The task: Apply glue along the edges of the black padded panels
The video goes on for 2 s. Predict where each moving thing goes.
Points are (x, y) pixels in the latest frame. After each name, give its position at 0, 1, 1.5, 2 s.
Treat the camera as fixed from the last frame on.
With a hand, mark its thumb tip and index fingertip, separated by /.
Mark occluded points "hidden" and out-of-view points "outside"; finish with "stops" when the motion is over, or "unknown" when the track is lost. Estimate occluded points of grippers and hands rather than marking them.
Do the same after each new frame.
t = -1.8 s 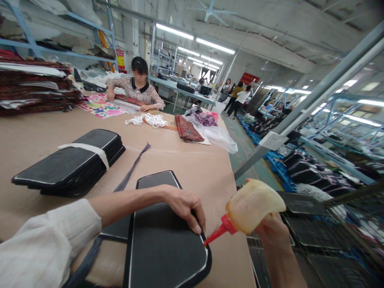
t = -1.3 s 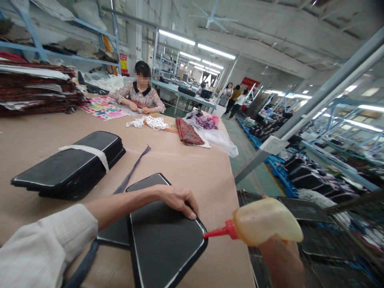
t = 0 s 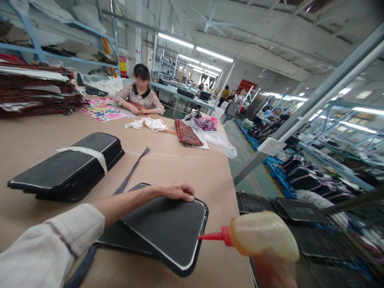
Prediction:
black padded panel: (160, 224) (156, 211) (158, 214) (157, 215)
left hand: (193, 202)/(190, 204) (191, 186)/(185, 189) (186, 181)/(183, 184) (184, 181)/(181, 183)
right hand: (267, 245)/(265, 223) (266, 248)/(279, 233) unknown

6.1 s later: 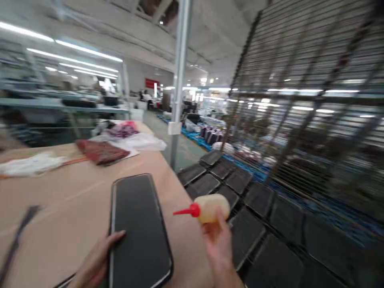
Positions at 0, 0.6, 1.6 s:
glue squeeze bottle with red nozzle: (210, 209) (183, 207) (179, 202)
black padded panel: (138, 228) (82, 287) (83, 282)
left hand: (133, 230)/(134, 223) (53, 284)/(76, 248) (54, 268)/(74, 245)
right hand: (217, 209)/(210, 203) (185, 208)/(188, 196) (178, 207)/(187, 192)

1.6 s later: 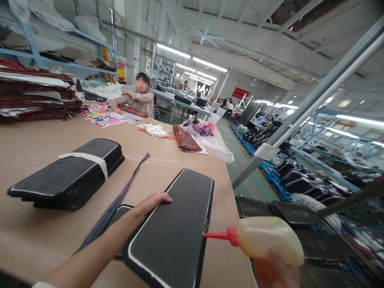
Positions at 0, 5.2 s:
glue squeeze bottle with red nozzle: (266, 239) (216, 225)
black padded panel: (178, 224) (190, 206)
left hand: (170, 200)/(177, 194) (190, 258)/(191, 249)
right hand: (271, 246)/(280, 237) (225, 228)/(216, 222)

